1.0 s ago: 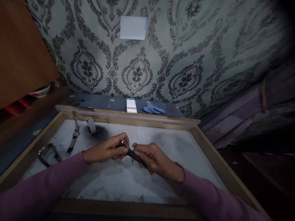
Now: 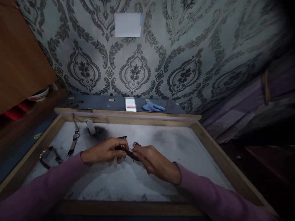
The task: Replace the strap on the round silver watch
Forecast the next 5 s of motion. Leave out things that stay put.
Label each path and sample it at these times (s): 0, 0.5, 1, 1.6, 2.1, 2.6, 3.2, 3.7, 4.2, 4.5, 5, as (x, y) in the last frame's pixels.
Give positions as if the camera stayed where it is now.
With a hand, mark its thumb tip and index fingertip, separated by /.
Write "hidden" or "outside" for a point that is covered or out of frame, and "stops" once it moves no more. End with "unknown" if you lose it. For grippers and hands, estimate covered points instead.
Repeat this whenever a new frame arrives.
round silver watch with brown strap: (125, 150) (128, 152) (129, 153) (129, 152) (128, 152) (128, 153) (128, 152) (127, 149) (128, 144) (127, 144) (128, 147)
left hand: (131, 153)/(130, 157) (130, 152)/(126, 157) (130, 153)/(125, 158) (128, 153)/(125, 157) (128, 153)/(126, 158) (131, 155)/(128, 156) (132, 151)/(128, 154) (129, 144)/(127, 149) (130, 151)/(134, 143) (129, 143)/(132, 145) (129, 146)/(127, 150)
right hand: (134, 151)/(137, 162) (131, 153)/(130, 160) (131, 150)/(131, 166) (133, 153)/(136, 157) (132, 153)/(134, 160) (132, 154)/(136, 163) (133, 154)/(135, 162) (134, 145)/(137, 152) (138, 139)/(142, 147) (137, 140)/(141, 149) (136, 146)/(135, 153)

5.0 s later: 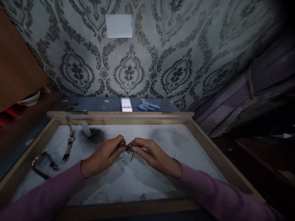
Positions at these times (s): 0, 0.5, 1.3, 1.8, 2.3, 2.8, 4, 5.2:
round silver watch with brown strap: (125, 147) (124, 147) (125, 147) (126, 148) (123, 144) (118, 139) hidden (128, 162)
left hand: (125, 146)/(124, 150) (128, 147)/(126, 151) (128, 149)/(126, 152) (128, 149)/(127, 153) (128, 145)/(125, 143) (124, 134)/(119, 137) unknown
right hand: (132, 146)/(131, 153) (131, 148)/(135, 157) (130, 151)/(132, 157) (131, 151)/(135, 159) (130, 149)/(135, 155) (135, 147)/(140, 153) (136, 156)/(135, 160) (139, 149)/(141, 148)

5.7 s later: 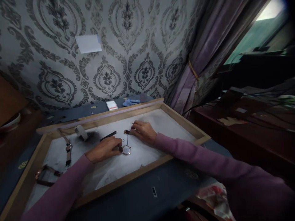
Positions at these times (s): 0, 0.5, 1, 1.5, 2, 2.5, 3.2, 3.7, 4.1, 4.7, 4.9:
round silver watch with brown strap: (126, 150) (127, 145) (128, 142) (127, 134) (125, 138) (126, 136) (125, 134) (124, 136) (121, 137) (123, 141) (123, 141)
thin metal pin tool: hidden hidden hidden hidden hidden (133, 129) (133, 129) (128, 131) (127, 130) (128, 132) hidden
left hand: (121, 151)/(120, 149) (128, 143)/(125, 142) (132, 137)/(129, 140) (129, 135)/(128, 138) (128, 136)/(126, 142) (122, 136)/(126, 130) (123, 131)/(126, 126) (124, 133)/(124, 127) (122, 131)/(124, 127) (125, 134)/(128, 129) (125, 134)/(128, 129)
right hand: (130, 130)/(131, 131) (127, 146)/(128, 145) (131, 135)/(131, 136) (131, 128)/(127, 127) (126, 136)/(127, 136) (127, 134)/(128, 134) (127, 135)/(126, 133) (129, 130)/(125, 133) (131, 131)/(126, 130) (130, 133)/(128, 136) (130, 134)/(129, 137)

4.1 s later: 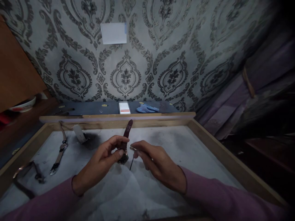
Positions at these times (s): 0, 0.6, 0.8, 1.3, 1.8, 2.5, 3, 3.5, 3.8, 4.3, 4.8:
round silver watch with brown strap: (123, 155) (125, 161) (125, 162) (125, 162) (126, 164) (125, 158) (124, 154) (123, 156) stops
thin metal pin tool: (133, 149) (134, 152) hidden hidden hidden hidden (134, 155) (134, 155) (131, 157) (131, 158) hidden
left hand: (125, 149)/(130, 142) (129, 156)/(135, 148) (129, 156)/(135, 148) (129, 159)/(136, 151) (131, 160)/(131, 151) (130, 163)/(131, 153) (128, 156)/(127, 160) (128, 158)/(124, 165) (129, 159)/(124, 166) (131, 162)/(125, 168) (133, 162)/(124, 168)
right hand: (138, 152)/(131, 149) (137, 156)/(133, 159) (136, 156)/(134, 161) (136, 159)/(132, 162) (136, 160)/(131, 161) (136, 157)/(136, 163) (137, 158)/(130, 152) (136, 152)/(133, 155) (135, 158)/(132, 161) stops

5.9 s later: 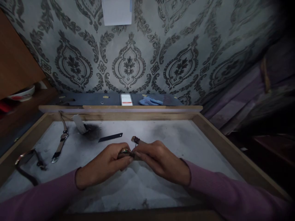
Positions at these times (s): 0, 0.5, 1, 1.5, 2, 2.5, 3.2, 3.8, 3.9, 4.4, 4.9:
round silver watch with brown strap: (125, 153) (124, 148) (123, 147) (123, 147) (123, 148) (124, 149) (123, 148) (122, 147) stops
left hand: (133, 158)/(127, 163) (134, 152)/(129, 156) (133, 151)/(126, 155) (133, 151)/(127, 154) (133, 153)/(128, 155) (131, 153)/(127, 155) (135, 152)/(128, 156) (136, 151)/(128, 154) (135, 149)/(127, 154) (133, 148)/(127, 152) (132, 149)/(126, 153)
right hand: (137, 153)/(136, 161) (136, 152)/(134, 160) (137, 149)/(133, 157) (137, 149)/(136, 159) (136, 150)/(138, 160) (135, 150)/(134, 158) (137, 152)/(132, 158) (140, 151)/(130, 151) (140, 151)/(131, 151) (139, 148)/(134, 151) (139, 148)/(134, 151)

